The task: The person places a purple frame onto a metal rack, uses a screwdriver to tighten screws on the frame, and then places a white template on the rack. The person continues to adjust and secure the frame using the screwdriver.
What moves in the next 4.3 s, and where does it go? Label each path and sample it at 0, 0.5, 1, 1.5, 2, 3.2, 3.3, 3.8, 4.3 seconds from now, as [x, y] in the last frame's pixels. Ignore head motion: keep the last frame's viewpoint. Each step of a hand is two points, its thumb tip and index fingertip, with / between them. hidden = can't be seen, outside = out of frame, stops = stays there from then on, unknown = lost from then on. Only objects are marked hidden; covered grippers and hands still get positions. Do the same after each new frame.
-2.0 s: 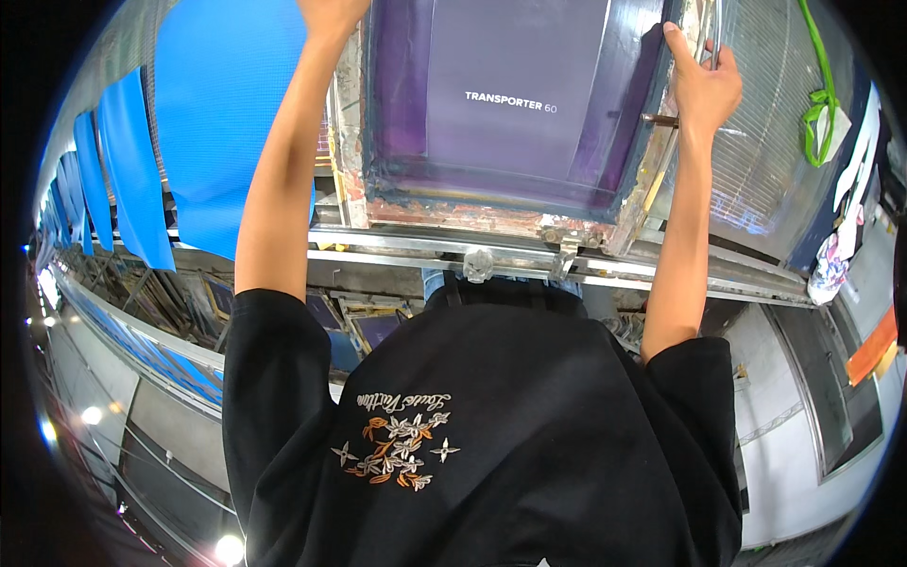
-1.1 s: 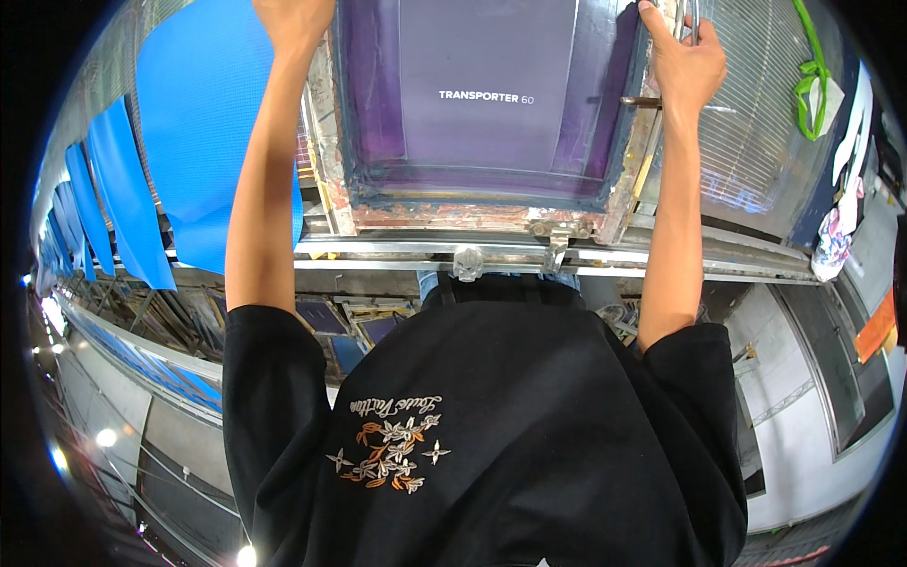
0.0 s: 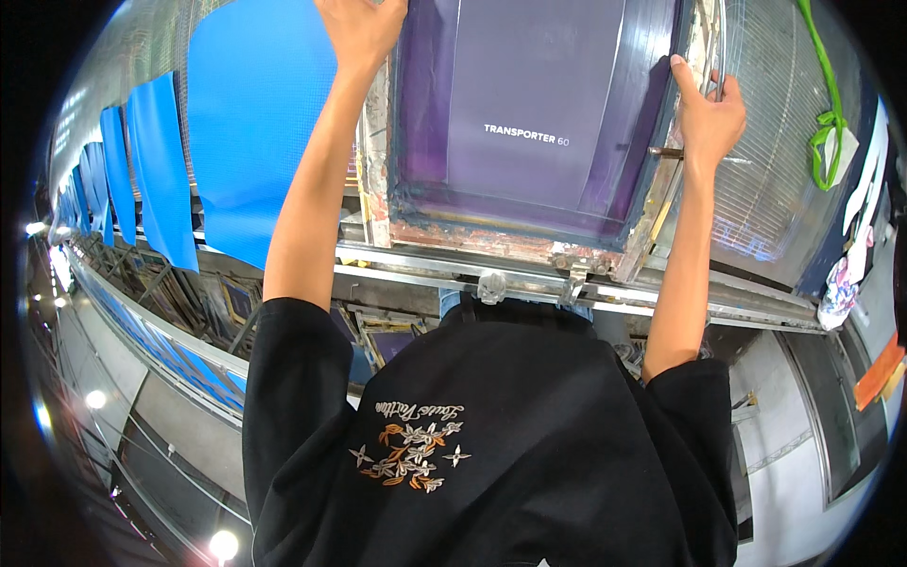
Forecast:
purple screen printing frame: [536, 74] [545, 31] [544, 33] [543, 20] [546, 13] [554, 42] stops
metal T-handle socket wrench: [719, 57] [707, 58] [709, 59] [718, 76] [731, 76] [747, 215] [738, 207] [747, 269] [742, 268]
left hand: outside outside outside [396, 2]/outside [390, 3]/outside [542, 221]/[525, 168] [527, 263]/[513, 212] [528, 235]/[523, 195] [538, 212]/[514, 186]
right hand: [671, 60]/[702, 80] [671, 53]/[699, 82] [672, 66]/[698, 92] [671, 82]/[696, 99] [677, 91]/[706, 105] [732, 229]/[735, 226] [722, 230]/[721, 227] [718, 294]/[744, 300] [560, 353]/[561, 350]

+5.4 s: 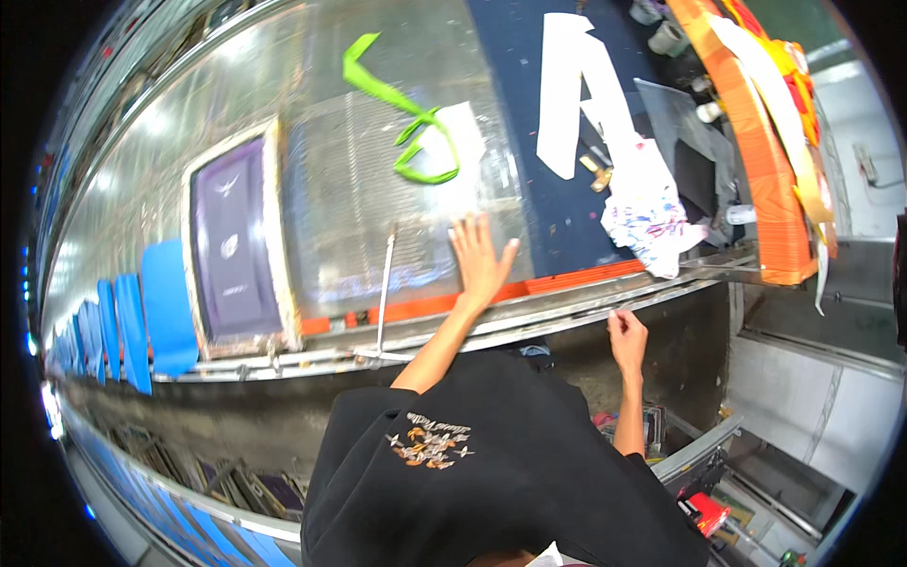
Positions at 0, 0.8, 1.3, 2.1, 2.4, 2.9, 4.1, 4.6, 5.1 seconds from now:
purple screen printing frame: [235, 238] [235, 238] [235, 238] [235, 238] [235, 238] [235, 238] [228, 252] [232, 264] [232, 264]
screwdriver with red and black handle: [580, 9] [580, 9] [577, 18] [592, 41] [603, 209] [354, 511] [266, 342] [249, 406] [303, 408]
left hand: [514, 244]/[480, 216] [502, 225]/[471, 200] [504, 224]/[473, 198] [505, 228]/[472, 202] [482, 185]/[459, 175] [380, 415]/[394, 403] [204, 334]/[212, 336] [220, 343]/[215, 325] [305, 365]/[309, 353]
right hand: [613, 314]/[615, 318] [583, 33]/[582, 30] [576, 49]/[574, 35] [611, 48]/[600, 44] [629, 128]/[619, 146] [362, 388]/[356, 373] [310, 321]/[320, 325] [308, 377]/[314, 376] [319, 390]/[322, 381]

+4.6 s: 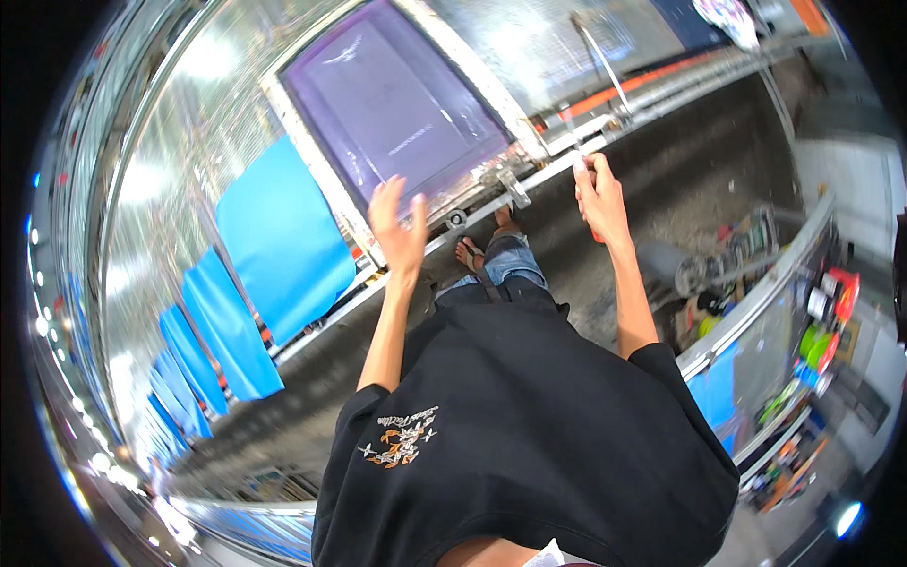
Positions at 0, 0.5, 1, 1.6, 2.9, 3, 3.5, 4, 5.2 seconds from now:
screwdriver with red and black handle: [584, 173] [570, 214] [584, 212] [588, 210] [585, 199] [586, 200] [584, 204] [589, 209] [423, 303]
left hand: [419, 199]/[402, 181] [543, 179]/[543, 164] [539, 177]/[539, 161] [541, 181]/[544, 155] [548, 182]/[539, 166] [548, 182]/[539, 165] [547, 184]/[542, 164] [545, 185]/[540, 165] [409, 224]/[407, 199]
right hand: [577, 166]/[576, 170] [560, 212]/[554, 205] [563, 215]/[566, 202] [569, 200]/[567, 219] [570, 216]/[570, 200] [573, 222]/[579, 205] [579, 231]/[580, 207] [584, 214]/[570, 231] [425, 302]/[423, 294]

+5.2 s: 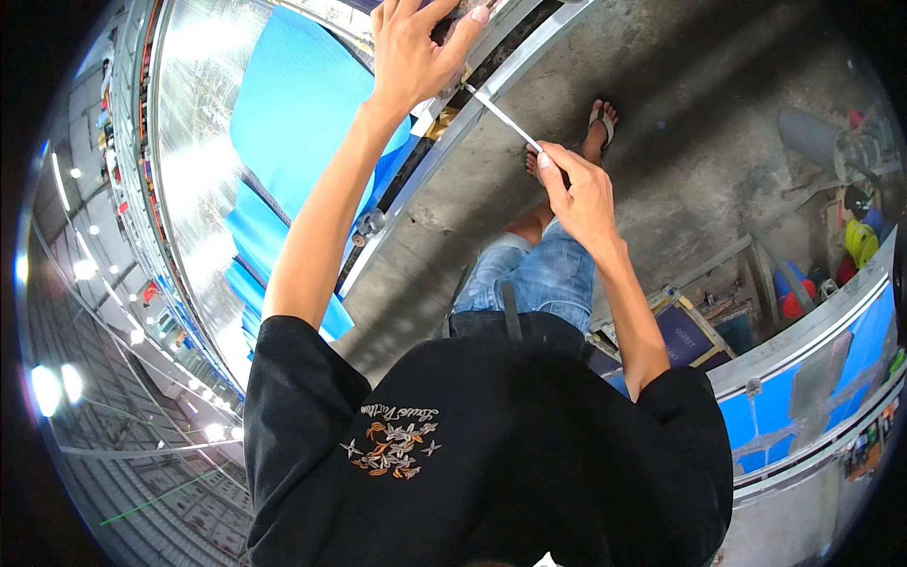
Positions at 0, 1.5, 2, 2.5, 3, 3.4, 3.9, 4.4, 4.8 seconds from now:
screwdriver with red and black handle: [541, 152] [538, 158] [542, 157] [541, 173] [545, 155] [543, 149] [550, 192] outside hidden
left hand: [480, 18]/outside [476, 14]/outside [479, 17]/outside [483, 15]/outside [483, 16]/outside [479, 18]/outside [498, 21]/outside [458, 4]/outside outside/[306, 42]
right hand: [543, 158]/[538, 147] [521, 169]/[540, 169] [520, 145]/[533, 150] [521, 128]/[523, 167] [521, 144]/[539, 146] [520, 133]/[534, 150] [520, 141]/[522, 190] outside unknown

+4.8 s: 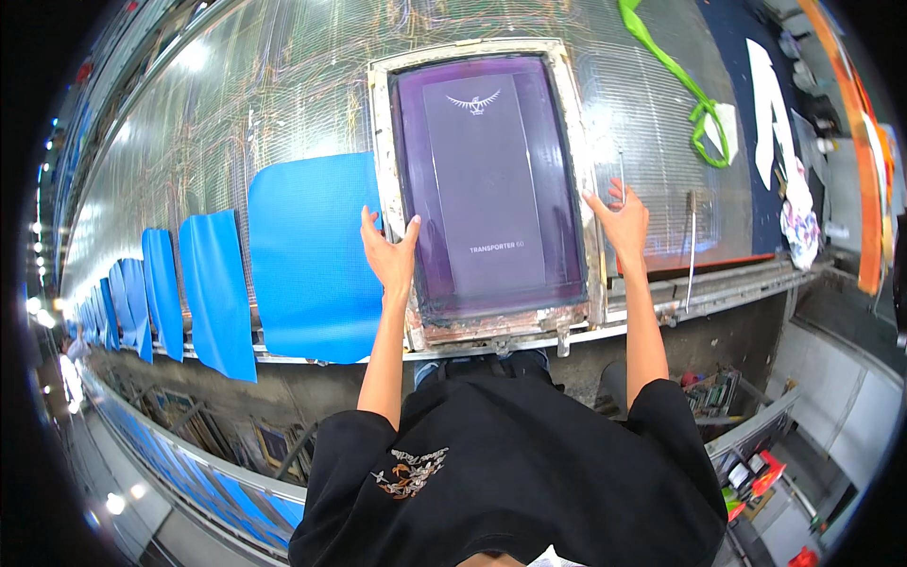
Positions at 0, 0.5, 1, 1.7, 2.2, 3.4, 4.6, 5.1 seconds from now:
purple screen printing frame: [485, 187] [490, 183] [488, 189] [492, 199] stops
screwdriver with red and black handle: [622, 201] [607, 171] [601, 178] [609, 186] stops
left hand: [416, 220]/[364, 209] [408, 210]/[381, 197] [403, 221]/[377, 208] [405, 237]/[378, 218] stops
right hand: [588, 195]/[615, 186] [582, 176]/[595, 161] [577, 181]/[592, 162] [583, 192]/[601, 169] stops

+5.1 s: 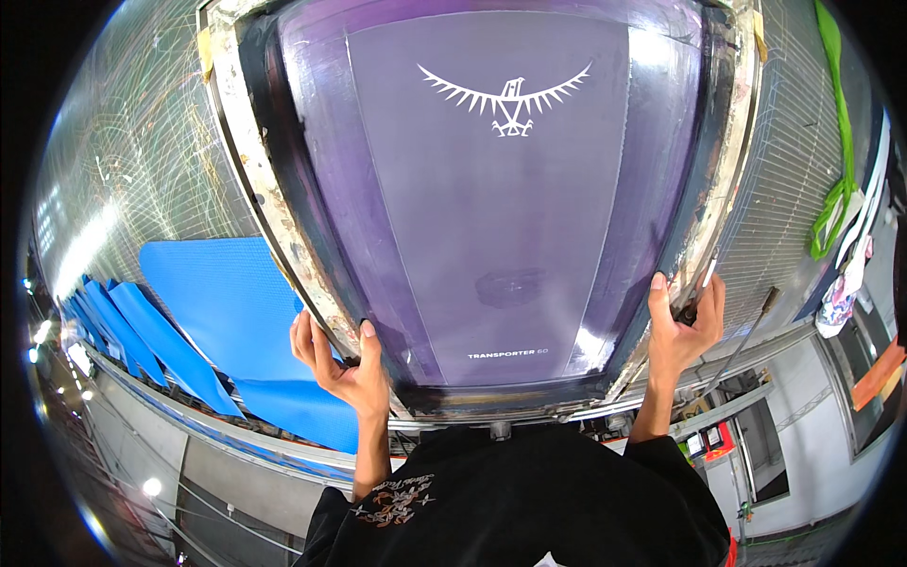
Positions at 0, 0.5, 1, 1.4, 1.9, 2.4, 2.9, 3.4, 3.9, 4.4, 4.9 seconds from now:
purple screen printing frame: [507, 224] [509, 223] [511, 220] [505, 219] [507, 219] [506, 271] [516, 277] [524, 258] [517, 278] [508, 228] [506, 228]
screwdriver with red and black handle: [697, 299] [699, 301] [700, 298] [697, 299] [696, 300] [703, 274] [705, 269] [707, 272] [703, 270] [692, 272] [688, 279]
left hand: [365, 327]/[313, 307] [376, 324]/[302, 312] [555, 256]/[531, 129] [564, 222]/[550, 117] [558, 216]/[551, 119] [536, 237]/[518, 149] [509, 392]/[503, 343] unknown
right hand: [658, 280]/[697, 256] [660, 280]/[693, 261] [661, 278]/[694, 259] [658, 280]/[696, 256] [656, 281]/[694, 257] [664, 255]/[690, 244] [670, 248]/[693, 235] [668, 247]/[693, 235] [666, 250]/[696, 238] [665, 258]/[700, 234] [658, 265]/[697, 240]

